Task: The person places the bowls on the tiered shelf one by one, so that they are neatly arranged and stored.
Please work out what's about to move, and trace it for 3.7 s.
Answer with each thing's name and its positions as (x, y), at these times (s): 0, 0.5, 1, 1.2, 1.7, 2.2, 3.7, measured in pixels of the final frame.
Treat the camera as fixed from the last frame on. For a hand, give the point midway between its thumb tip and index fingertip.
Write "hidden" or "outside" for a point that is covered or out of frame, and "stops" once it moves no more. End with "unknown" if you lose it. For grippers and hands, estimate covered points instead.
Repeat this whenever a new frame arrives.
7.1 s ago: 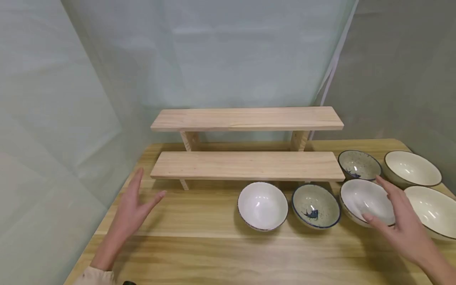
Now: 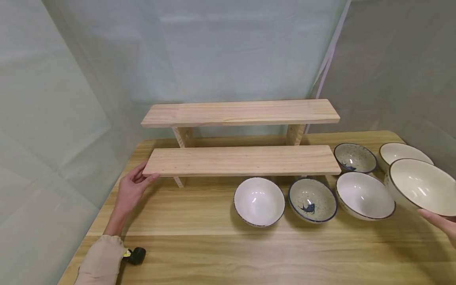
cream bowl with dark rim: hidden (410, 180) (388, 172) (381, 169) (367, 162) (354, 152) hidden

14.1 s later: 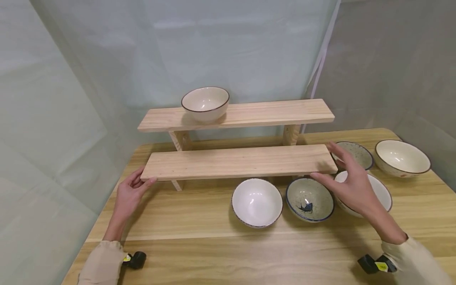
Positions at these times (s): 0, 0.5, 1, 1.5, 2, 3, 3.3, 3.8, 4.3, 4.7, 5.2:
right hand: (314, 158) (330, 168) (350, 178) (363, 186) (370, 191) (366, 196) stops

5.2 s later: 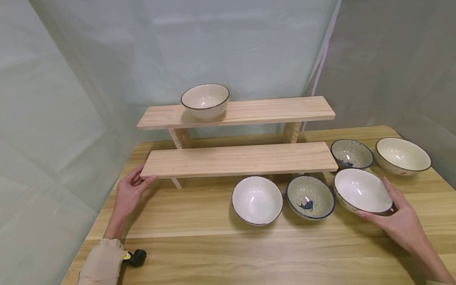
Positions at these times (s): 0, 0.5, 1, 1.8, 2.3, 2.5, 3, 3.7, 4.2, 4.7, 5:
white bowl with dark rim: (363, 192) (366, 191) (367, 189) (364, 183) (356, 176) (352, 173) (343, 166) (329, 151) (316, 141) (305, 134) (300, 130)
right hand: (366, 194) (370, 193) (371, 192) (368, 187) (360, 181) (357, 178) (347, 171) (332, 155) (320, 144) (308, 136) (303, 132)

